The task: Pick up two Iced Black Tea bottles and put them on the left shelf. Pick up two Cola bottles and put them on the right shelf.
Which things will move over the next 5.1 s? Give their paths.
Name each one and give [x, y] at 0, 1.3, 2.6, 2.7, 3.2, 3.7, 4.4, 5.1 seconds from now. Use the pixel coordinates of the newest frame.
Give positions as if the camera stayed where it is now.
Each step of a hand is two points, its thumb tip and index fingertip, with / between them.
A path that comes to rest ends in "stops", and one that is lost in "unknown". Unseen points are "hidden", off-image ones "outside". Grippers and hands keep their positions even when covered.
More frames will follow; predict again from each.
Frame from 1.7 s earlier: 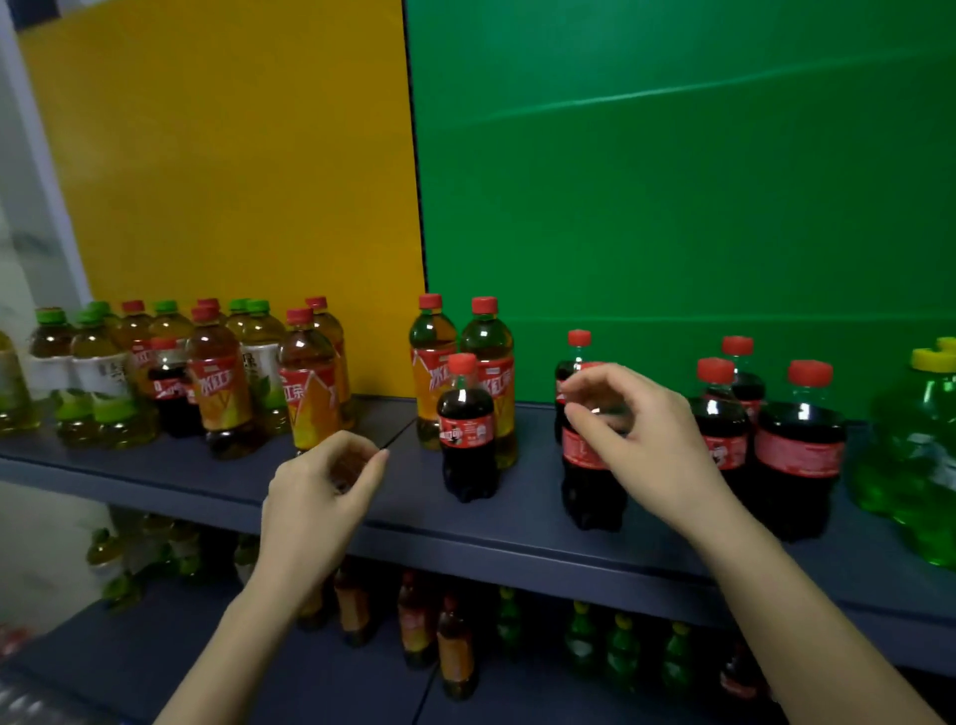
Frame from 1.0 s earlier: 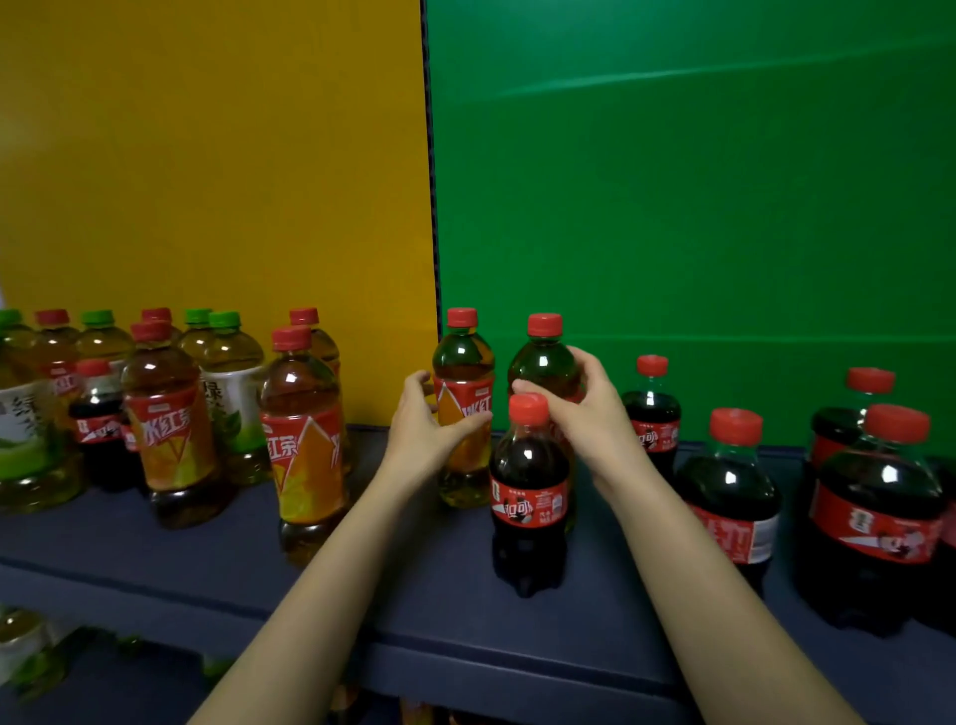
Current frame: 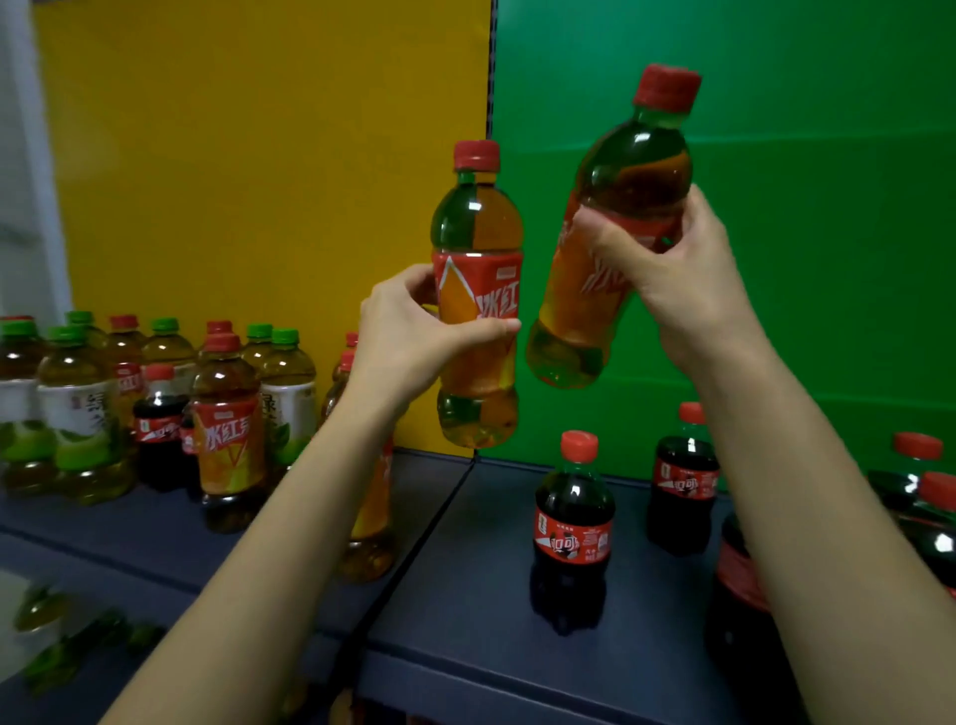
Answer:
iced black tea bottle with red cap: [478, 296] [94, 450] [198, 436] stops
iced black tea bottle with red cap: [615, 232] [229, 451] [277, 443] stops
small cola bottle: [161, 428] [161, 428] [161, 428] [161, 428] [182, 425] [144, 438] [52, 490] [452, 646]
small cola bottle: hidden hidden [125, 418] [125, 418] [204, 432] [175, 446] [71, 506] outside
left hand: [520, 319]/[464, 269] [112, 477]/[104, 415] [133, 458]/[102, 397] [145, 453]/[106, 392] [185, 447]/[163, 409] [133, 464]/[120, 415] outside/[23, 474] outside/[395, 641]
right hand: [571, 221]/[608, 186] [134, 428]/[267, 369] [83, 457]/[115, 411] [97, 453]/[135, 410] [166, 448]/[231, 409] [130, 469]/[204, 429] [14, 542]/[103, 469] outside

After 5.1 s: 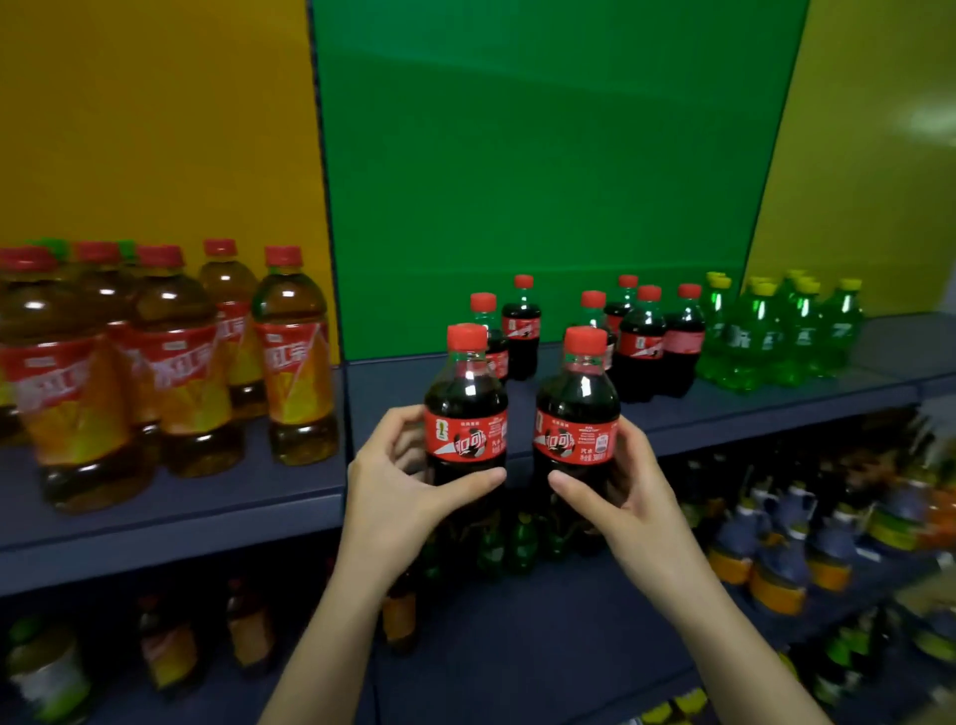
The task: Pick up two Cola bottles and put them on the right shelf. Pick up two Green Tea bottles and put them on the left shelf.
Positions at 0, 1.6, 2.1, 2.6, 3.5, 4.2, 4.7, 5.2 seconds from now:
small cola bottle: [466, 426] [520, 379] [520, 379] hidden hidden hidden hidden hidden
small cola bottle: [578, 431] [628, 339] hidden hidden hidden hidden hidden hidden
green tea bottle with green cap: [51, 306] [51, 306] [51, 306] [51, 306] [51, 306] [51, 306] [83, 336] [61, 338]
green tea bottle with green cap: [124, 310] [124, 310] [124, 310] [124, 310] [124, 310] [124, 310] [122, 323] [167, 324]
left hand: [505, 486]/[454, 416] [534, 489]/[502, 485] unknown
right hand: [553, 478]/[585, 401] [645, 446]/[645, 420] [474, 590]/[478, 588] [179, 689]/[150, 674] outside outside/[44, 323] [49, 354]/[119, 315] [114, 338]/[170, 322]

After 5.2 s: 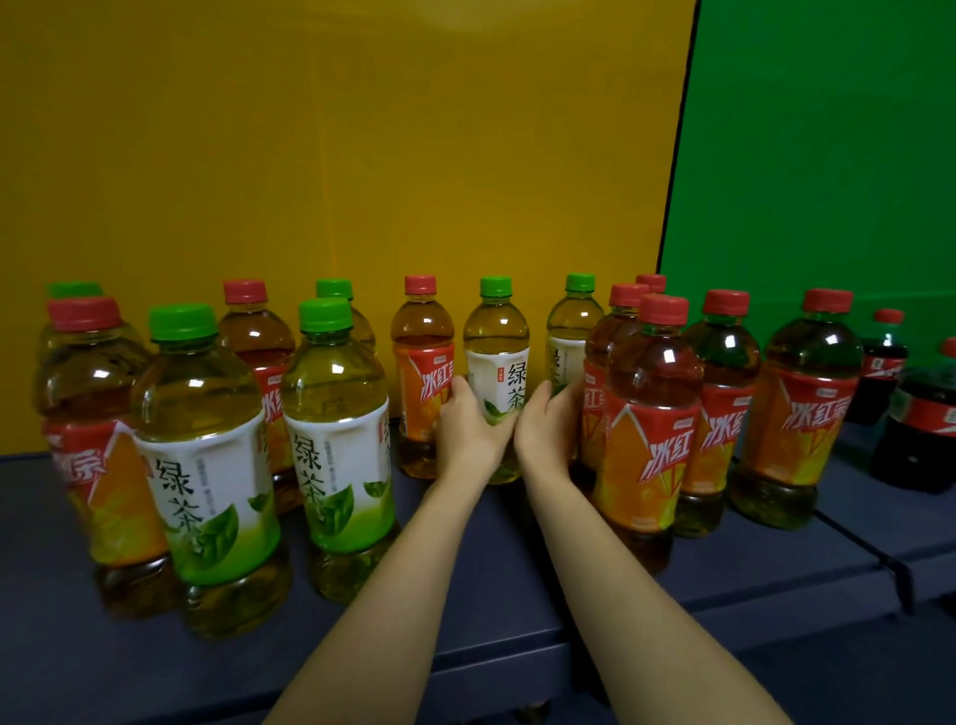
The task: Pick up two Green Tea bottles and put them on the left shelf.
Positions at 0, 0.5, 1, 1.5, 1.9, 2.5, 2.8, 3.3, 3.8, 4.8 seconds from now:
green tea bottle with green cap: [496, 378] [487, 380] [485, 379] [492, 430] [495, 490] outside outside outside outside outside
green tea bottle with green cap: [574, 363] [553, 367] [536, 368] [544, 394] [542, 416] [347, 507] [49, 550] outside outside outside
left hand: [523, 403]/[476, 390] [521, 408]/[471, 391] [526, 401]/[477, 376] [540, 460]/[488, 421] [547, 545]/[492, 471] outside outside outside outside [19, 472]/outside
right hand: [550, 380]/[583, 362] [524, 394]/[575, 384] [507, 392]/[543, 375] [506, 439]/[527, 398] [501, 483]/[516, 428] [293, 654]/[331, 502] outside/[92, 525] outside/[14, 500] outside/[52, 472] [104, 266]/[115, 270]

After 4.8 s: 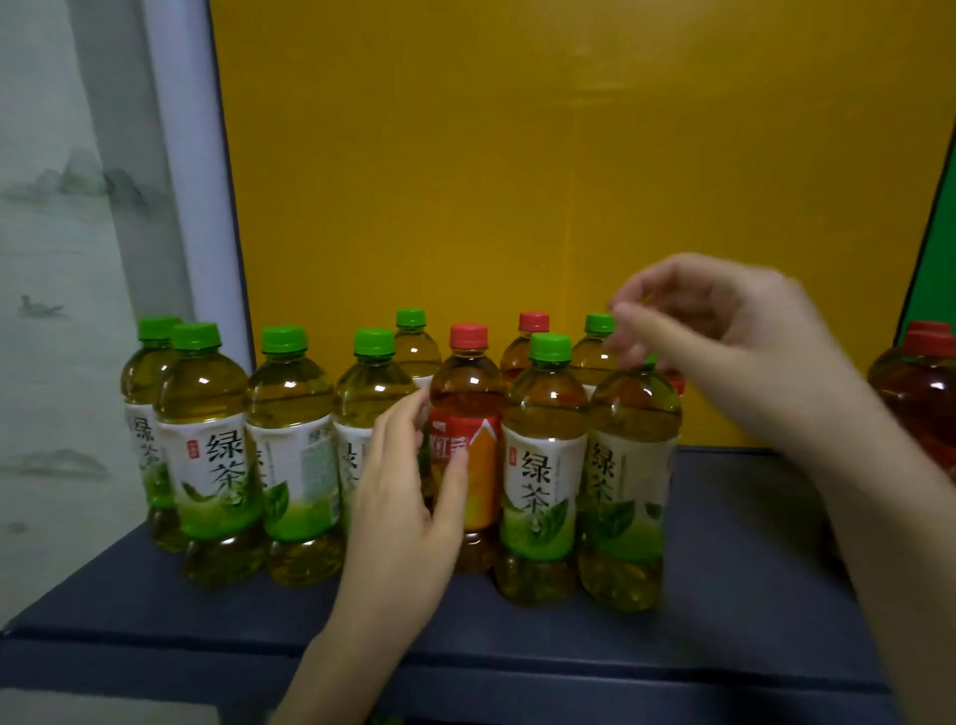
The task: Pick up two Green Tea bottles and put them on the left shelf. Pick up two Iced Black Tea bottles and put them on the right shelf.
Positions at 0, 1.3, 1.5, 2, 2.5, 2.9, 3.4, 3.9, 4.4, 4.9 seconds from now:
iced black tea bottle with red cap: [468, 445] [478, 434] [475, 422] [483, 327] [552, 159] [805, 91] [860, 331] [736, 435] [721, 456] [726, 452]
iced black tea bottle with red cap: [526, 356] [520, 352] [530, 341] [557, 284] [658, 148] [944, 81] [916, 303] [840, 395] [796, 457] [810, 454]
left hand: [467, 445]/[440, 375] [505, 416]/[462, 365] [504, 403]/[460, 353] [526, 314]/[463, 263] [611, 150]/[534, 89] [886, 79]/[777, 19] outside/[828, 236] [802, 417]/[717, 354] [792, 433]/[689, 380] [789, 450]/[689, 390]
right hand: [608, 309]/[602, 311] [520, 382]/[516, 334] [517, 360]/[513, 307] [544, 272]/[558, 201] [642, 117]/[709, 25] [932, 37]/outside [924, 269]/[946, 174] [824, 360]/[879, 272] [781, 416]/[830, 346] [814, 436]/[896, 365]

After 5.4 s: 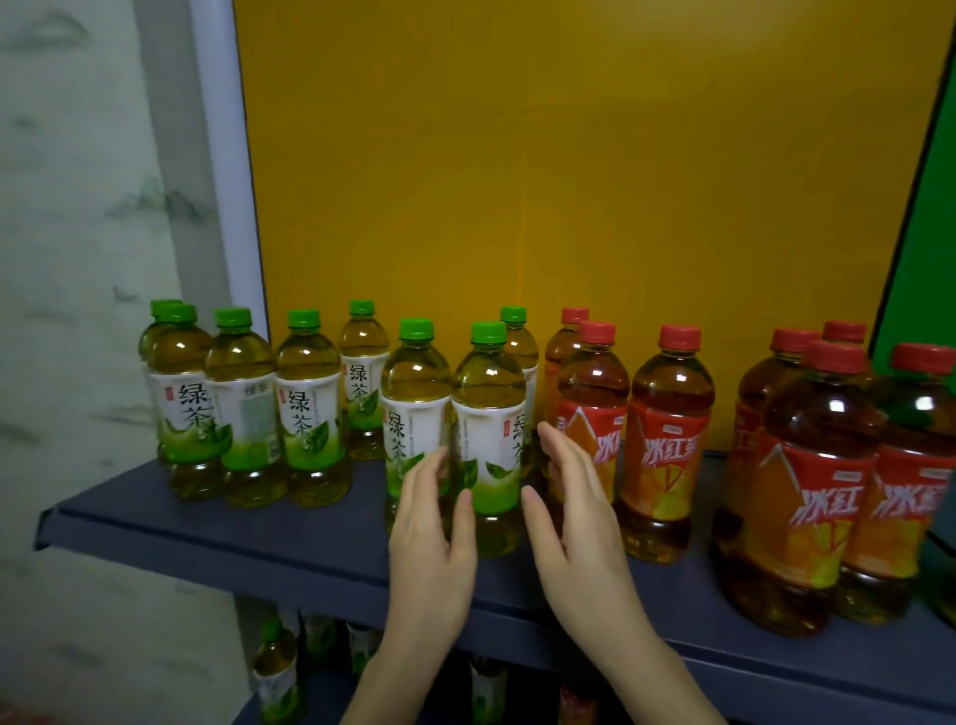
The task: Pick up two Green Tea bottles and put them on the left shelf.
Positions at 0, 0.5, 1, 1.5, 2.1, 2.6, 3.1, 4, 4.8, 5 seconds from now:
green tea bottle with green cap: [312, 408] [312, 408] [312, 408] [312, 408] [312, 408] [312, 408] [312, 408] [314, 403] [410, 412] [420, 413]
green tea bottle with green cap: [417, 426] [379, 413] [385, 404] [370, 406] [370, 406] [370, 406] [370, 406] [393, 414] [488, 422] [490, 422]
green tea bottle with green cap: [488, 437] [488, 435] [508, 415] [513, 415] [509, 401] [503, 395] [483, 341] stops
green tea bottle with green cap: [517, 374] [517, 374] [504, 380] [467, 391] [447, 390] [441, 387] [414, 335] stops
left hand: [466, 489]/[453, 443] [443, 419]/[447, 406] [507, 434]/[503, 413] [488, 446]/[452, 419] [464, 435]/[428, 405] [462, 432]/[419, 402] [403, 485]/[419, 486] [336, 456]/[292, 415] [429, 467]/[404, 424] [437, 470]/[415, 424]
right hand: [518, 480]/[534, 415] [451, 475]/[497, 426] [470, 449]/[532, 414] [477, 456]/[536, 412] [481, 452]/[526, 412] [476, 451]/[521, 411] [430, 443]/[446, 407] [353, 458]/[401, 417] [444, 457]/[501, 417] [446, 463]/[509, 409]

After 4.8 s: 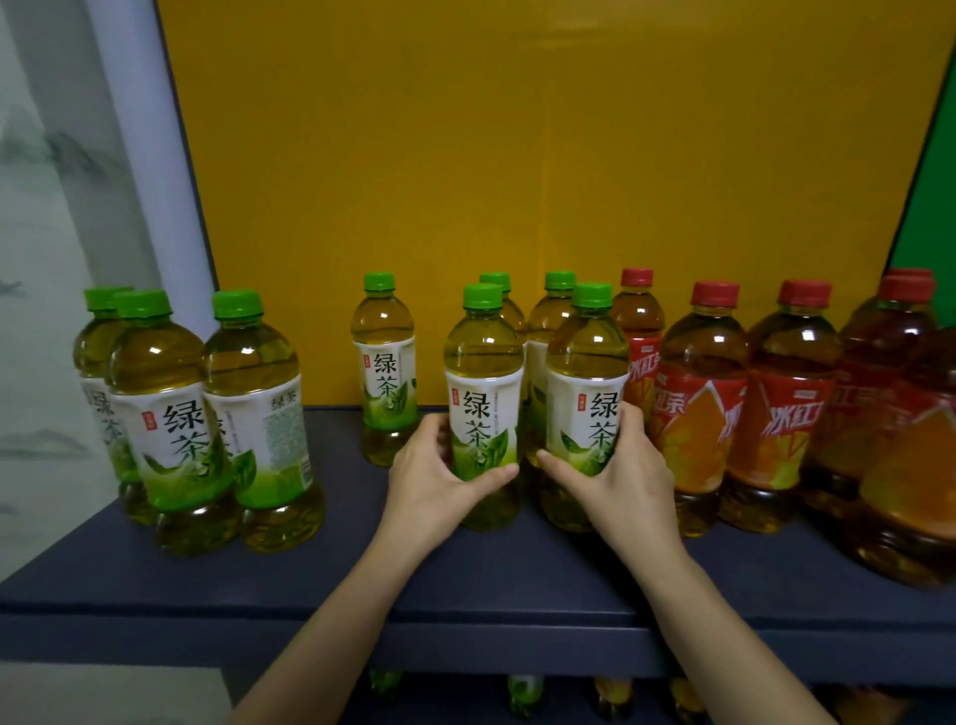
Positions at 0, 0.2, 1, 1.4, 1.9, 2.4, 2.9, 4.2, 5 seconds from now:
green tea bottle with green cap: [169, 423] [169, 423] [169, 423] [169, 423] [169, 423] [169, 423] [169, 423] [169, 423] [194, 420]
green tea bottle with green cap: [484, 407] [497, 406] [509, 405] stops
green tea bottle with green cap: [385, 369] [385, 369] [385, 369] [385, 369] [382, 370] [401, 375] [412, 381] [394, 378] [394, 378]
green tea bottle with green cap: [258, 422] [258, 422] [258, 422] [258, 422] [263, 419] [305, 418] [339, 388] [336, 377] [336, 377]
left hand: [518, 468]/[472, 421] [531, 471]/[484, 419] [517, 488]/[487, 424] [273, 498]/[220, 460] [278, 500]/[235, 428] [327, 508]/[290, 442] [369, 456]/[330, 413] [181, 506]/[199, 511] [123, 499]/[169, 436]
right hand: [536, 454]/[590, 400] [541, 461]/[597, 390] [569, 483]/[609, 405] [477, 490]/[468, 457] [358, 408]/[407, 354] [373, 419]/[424, 370] [387, 435]/[442, 382] [314, 467]/[351, 402] [177, 492]/[228, 430]

